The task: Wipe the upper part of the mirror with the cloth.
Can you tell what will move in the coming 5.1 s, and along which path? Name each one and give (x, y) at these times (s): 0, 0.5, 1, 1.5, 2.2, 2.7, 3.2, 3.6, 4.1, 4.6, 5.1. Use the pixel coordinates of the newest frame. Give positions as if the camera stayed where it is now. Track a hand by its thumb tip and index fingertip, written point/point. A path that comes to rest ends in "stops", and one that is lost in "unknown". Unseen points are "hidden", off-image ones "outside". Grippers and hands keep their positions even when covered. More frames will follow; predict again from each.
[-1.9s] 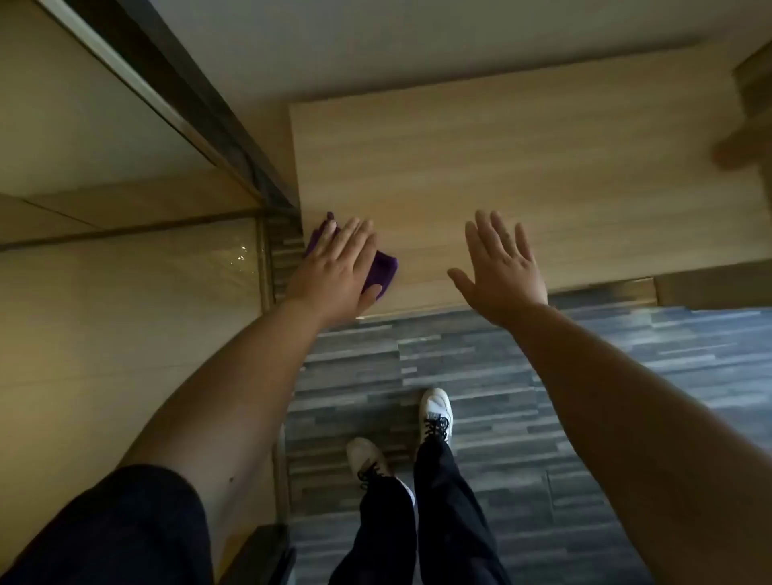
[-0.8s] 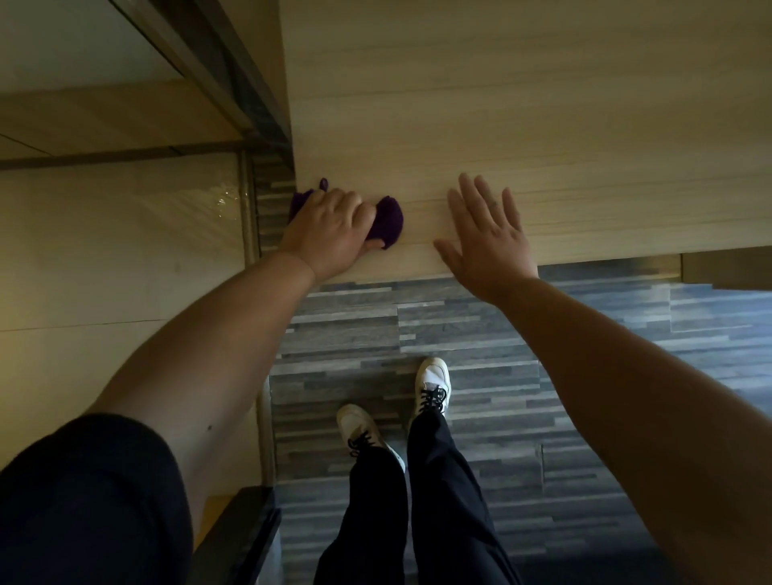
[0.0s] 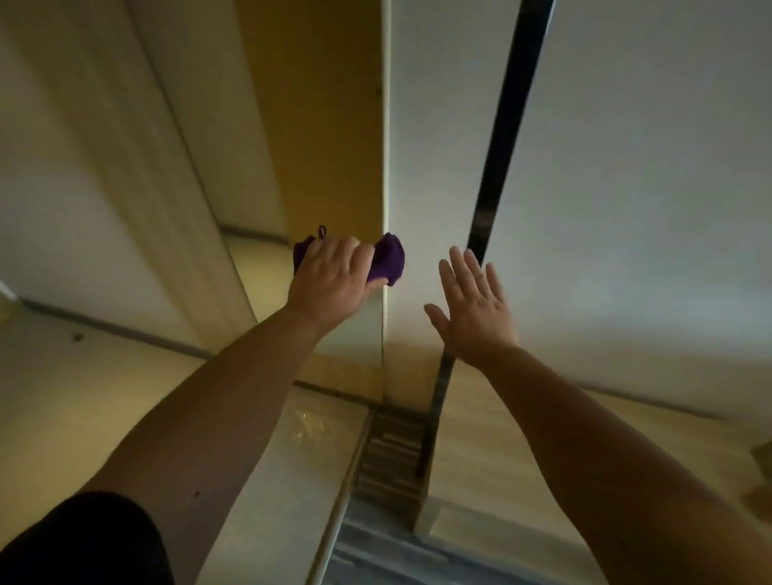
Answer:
purple cloth: (350, 259) outside outside outside outside outside outside outside outside outside outside
left hand: (383, 273)/(356, 255) (188, 24)/outside outside outside outside outside outside outside outside outside outside
right hand: (427, 301)/(445, 255) (291, 49)/outside outside outside outside outside outside outside outside outside outside

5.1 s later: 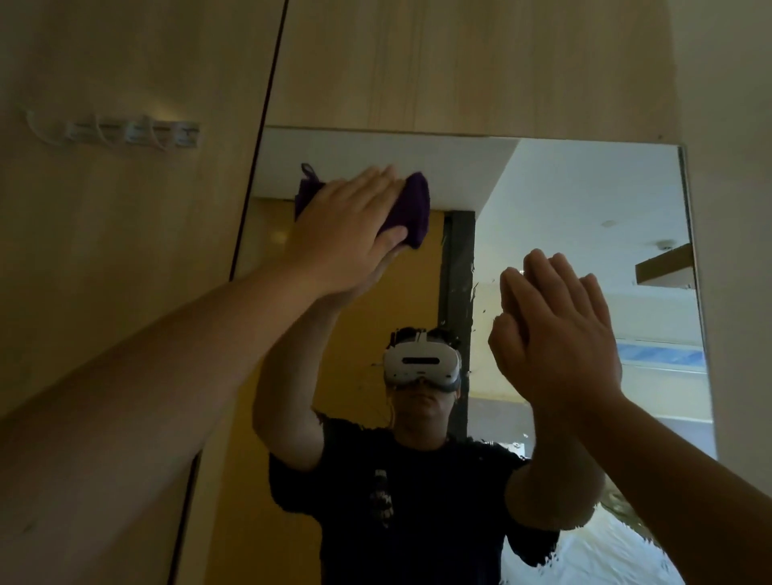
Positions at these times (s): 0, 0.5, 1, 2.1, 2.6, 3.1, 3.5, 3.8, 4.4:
purple cloth: (362, 210) (326, 426) (415, 198) (427, 493) (527, 174) (546, 226) (543, 446) (550, 478) (623, 140)
left hand: (404, 224)/(396, 176) (371, 453)/(362, 397) (451, 212)/(442, 166) (476, 523)/(472, 470) (572, 180)/(556, 148) (597, 246)/(582, 198) (600, 484)/(585, 418) (593, 502)/(594, 453) (679, 144)/(661, 109)
right hand: (507, 314)/(513, 273) (531, 305)/(538, 266) (585, 324)/(591, 278) (642, 347)/(647, 303) (644, 352)/(647, 302) (648, 350)/(648, 304) (687, 344)/(663, 304) (734, 316)/(729, 277) (710, 329)/(711, 287)

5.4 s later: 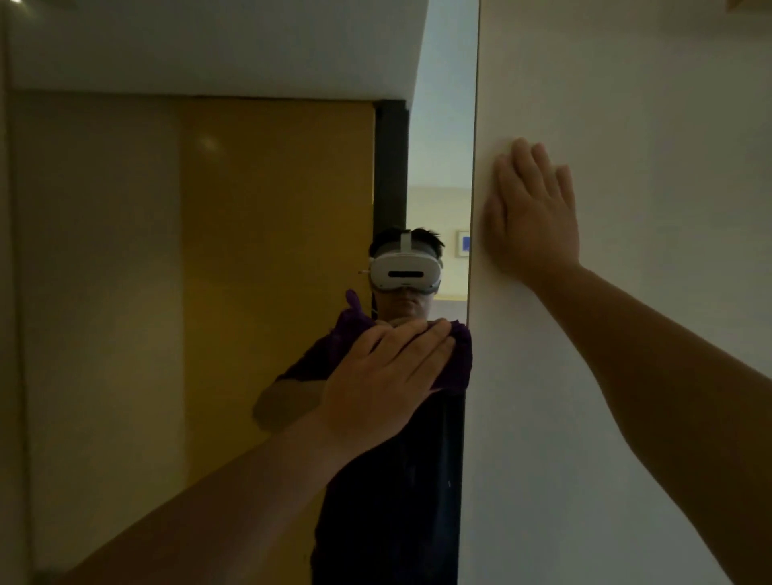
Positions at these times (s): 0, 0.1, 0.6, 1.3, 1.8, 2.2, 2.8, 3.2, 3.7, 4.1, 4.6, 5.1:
purple cloth: (403, 355) (401, 351) (160, 352) outside (36, 233) (65, 347) (65, 548) (82, 323) (138, 305) (158, 505) (151, 474) (207, 209)
left hand: (430, 371)/(443, 330) (427, 360)/(441, 326) (206, 363)/(198, 322) outside (79, 246)/(69, 206) (111, 371)/(104, 321) (91, 549)/(117, 523) (116, 339)/(99, 295) (173, 326)/(179, 283) (193, 526)/(189, 485) (179, 471)/(182, 440) (244, 223)/(240, 178)
right hand: (497, 193)/(506, 157) (496, 189)/(508, 154) (294, 270)/(319, 226) (199, 361)/(224, 309) (200, 357)/(224, 306) (197, 356)/(224, 306) (203, 357)/(224, 305) (265, 374)/(286, 323) (263, 374)/(282, 322) (258, 374)/(275, 322) (312, 376)/(344, 326) (322, 374)/(344, 326)

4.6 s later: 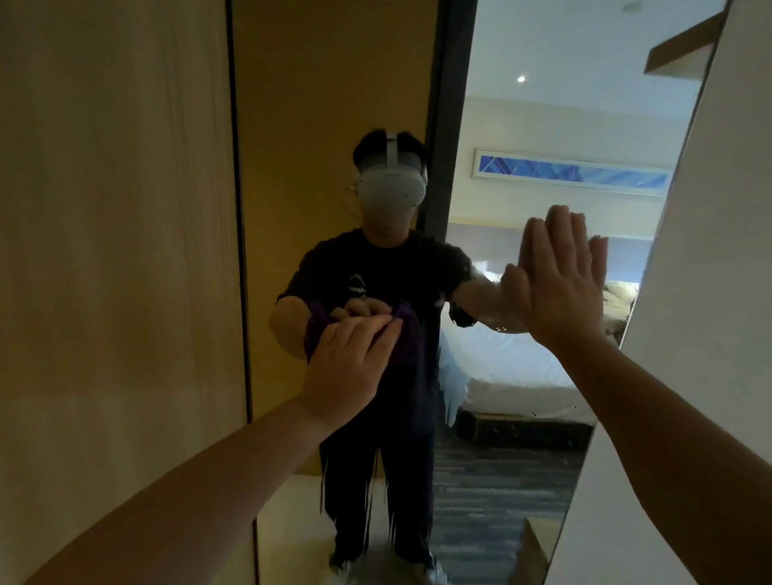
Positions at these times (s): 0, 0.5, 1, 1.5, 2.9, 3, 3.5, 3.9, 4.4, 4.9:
purple cloth: (362, 341) (446, 85) (438, 327) (431, 377) (501, 375) (500, 375) (578, 175) (621, 212) (567, 399) (513, 407)
left hand: (381, 341)/(391, 314) (484, 104)/(487, 52) (457, 335)/(475, 313) (446, 382)/(470, 364) (521, 381)/(540, 365) (520, 381)/(540, 364) (602, 196)/(611, 156) (650, 225)/(660, 196) (587, 408)/(608, 390) (535, 413)/(554, 394)
right hand: (515, 264)/(542, 219) (518, 263)/(539, 220) (532, 260)/(541, 223) (586, 277)/(609, 235) (617, 278)/(629, 234) (648, 272)/(667, 231) (634, 286)/(652, 242) (634, 281)/(654, 240) (629, 282)/(653, 242) (645, 302)/(656, 262)

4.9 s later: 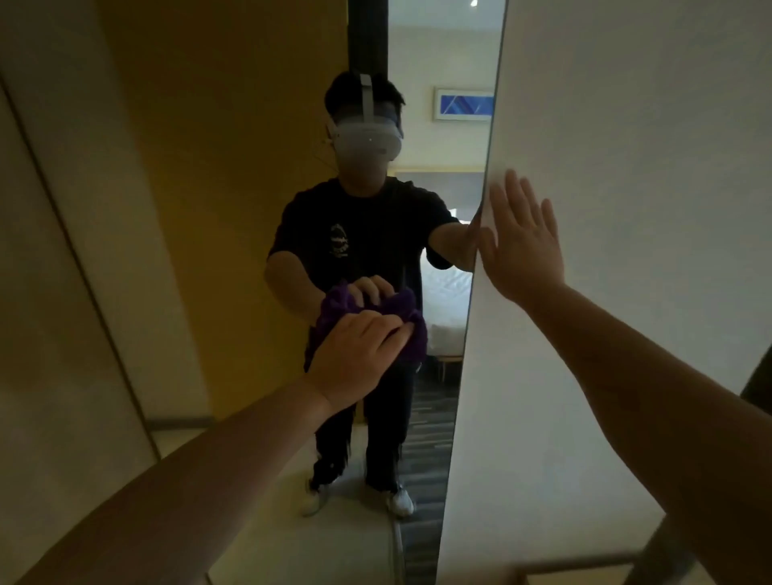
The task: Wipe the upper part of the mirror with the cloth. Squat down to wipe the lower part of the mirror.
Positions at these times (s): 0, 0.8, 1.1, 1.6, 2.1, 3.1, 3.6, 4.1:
purple cloth: (368, 338) (126, 359) (137, 348) (152, 457) (152, 386) (208, 510) (205, 505) (212, 340)
left hand: (392, 341)/(405, 321) (154, 356)/(168, 332) (176, 350)/(163, 327) (184, 465)/(172, 426) (183, 387)/(167, 369) (235, 514)/(234, 499) (229, 508)/(227, 487) (242, 347)/(233, 322)
right hand: (485, 222)/(498, 180) (289, 360)/(284, 311) (279, 365)/(280, 322) (294, 413)/(302, 381) (298, 400)/(315, 364) (296, 409)/(311, 367) (353, 412)/(379, 378) (356, 412)/(376, 381)

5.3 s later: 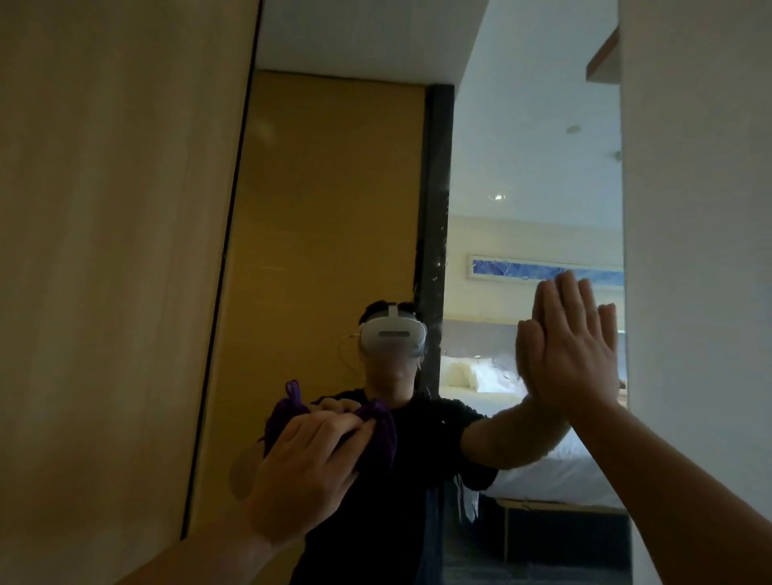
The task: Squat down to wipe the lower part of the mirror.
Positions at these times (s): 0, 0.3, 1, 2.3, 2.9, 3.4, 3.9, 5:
purple cloth: (330, 435) (410, 230) (431, 441) (511, 190) (507, 497) (524, 415) (559, 187) (562, 543)
left hand: (368, 451)/(371, 415) (436, 247)/(430, 218) (456, 455)/(465, 426) (547, 194)/(537, 172) (532, 529)/(550, 490) (548, 425)/(549, 393) (596, 195)/(585, 172) (593, 548)/(608, 523)
right hand: (533, 317)/(554, 279) (536, 318)/(553, 280) (542, 319)/(554, 283) (586, 348)/(603, 309) (603, 347)/(602, 307) (645, 347)/(660, 311) (644, 351)/(658, 314) (655, 345)/(655, 319)

